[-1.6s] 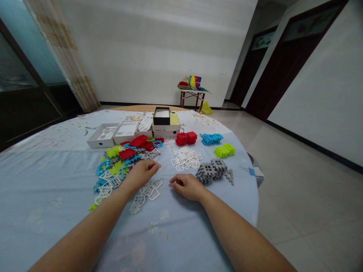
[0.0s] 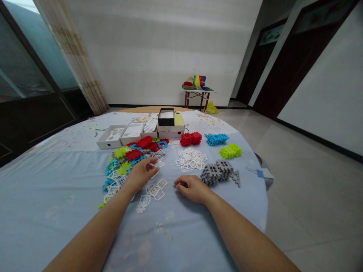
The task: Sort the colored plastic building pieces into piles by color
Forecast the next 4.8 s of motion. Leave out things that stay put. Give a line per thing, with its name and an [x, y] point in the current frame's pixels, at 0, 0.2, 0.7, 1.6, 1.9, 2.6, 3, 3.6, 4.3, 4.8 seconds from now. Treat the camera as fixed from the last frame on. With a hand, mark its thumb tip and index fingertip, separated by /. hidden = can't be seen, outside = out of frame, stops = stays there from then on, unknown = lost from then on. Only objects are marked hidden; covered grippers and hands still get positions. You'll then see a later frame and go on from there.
white lattice piece: [159, 195] [159, 195] [159, 195] [159, 195] [159, 195] [159, 195] [159, 195] [159, 195] [156, 180] hidden
left hand: [159, 168]/[158, 161] [173, 164]/[172, 159] [167, 165]/[167, 156] [155, 176]/[152, 175] [154, 177]/[150, 175] [172, 170]/[171, 165] [178, 158]/[176, 152] [153, 175]/[154, 172] [158, 184]/[162, 175] [176, 157]/[175, 150]

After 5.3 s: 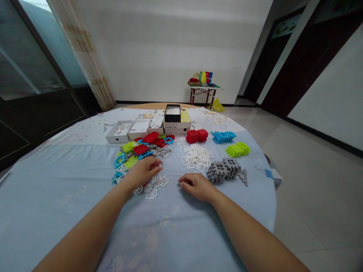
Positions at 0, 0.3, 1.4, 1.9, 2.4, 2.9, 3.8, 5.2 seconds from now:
white square lattice piece: [151, 193] [151, 193] [151, 193] [151, 193] [151, 193] [156, 167] [174, 163] hidden
white lattice piece: [147, 187] [155, 177] [158, 165] hidden hidden hidden hidden hidden
left hand: [162, 167]/[162, 165] [157, 181]/[158, 178] [158, 164]/[158, 167] [179, 154]/[178, 151] [152, 198]/[158, 183] [159, 181]/[159, 174] [178, 167]/[177, 163] [161, 173]/[159, 167]

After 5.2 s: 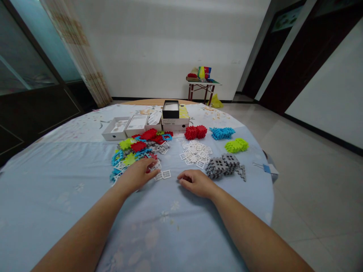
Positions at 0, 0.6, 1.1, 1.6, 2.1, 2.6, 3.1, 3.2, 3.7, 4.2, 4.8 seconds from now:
white square lattice piece: [166, 174] [166, 174] [166, 174] [166, 174] [166, 174] [166, 174] [166, 174] [166, 174] [166, 173] [186, 154] hidden
white square lattice piece: [158, 176] [158, 176] [158, 176] [155, 176] [156, 163] [185, 152] hidden hidden hidden hidden hidden
left hand: [159, 170]/[158, 164] [186, 146]/[182, 138] [158, 167]/[159, 165] [160, 181]/[160, 175] [158, 169]/[157, 170] [187, 145]/[183, 146] [174, 167]/[172, 159] [170, 173]/[169, 164] [167, 177]/[166, 173] [188, 154]/[184, 155] [165, 149]/[163, 148]

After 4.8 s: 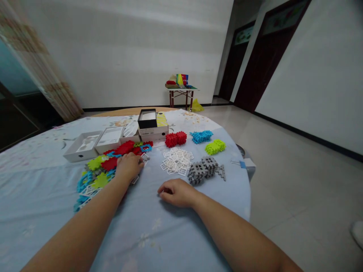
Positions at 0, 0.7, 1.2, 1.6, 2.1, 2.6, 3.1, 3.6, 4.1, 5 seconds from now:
gray plastic piece: [140, 159] [219, 184] stops
red square tile: [109, 164] [109, 164] [109, 164] [109, 164] [109, 164] [109, 164] [109, 164] [109, 164] [109, 164] [121, 161]
left hand: [144, 163]/[142, 161] [214, 187]/[216, 184] [201, 168]/[199, 162] [121, 171]/[121, 170] [91, 178]/[91, 173] [107, 181]/[108, 176] [101, 170]/[98, 166] [108, 167]/[109, 163] [129, 163]/[124, 157] [126, 164]/[118, 163]

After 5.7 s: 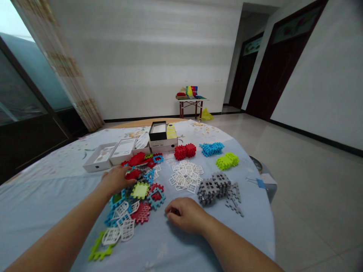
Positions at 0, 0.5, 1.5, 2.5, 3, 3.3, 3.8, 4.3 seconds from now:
red square tile: [133, 175] [164, 151] hidden hidden hidden hidden hidden hidden
red square tile: hidden hidden [154, 156] [179, 149] [178, 152] stops
red square tile: [137, 159] [137, 159] [137, 159] [137, 159] [137, 159] [136, 159] [137, 167] [130, 173]
left hand: [135, 179]/[132, 170] [165, 159]/[161, 151] [158, 156]/[155, 152] [181, 150]/[177, 141] [130, 162]/[130, 160] [137, 159]/[136, 156] [141, 169]/[140, 166] [125, 175]/[129, 173]

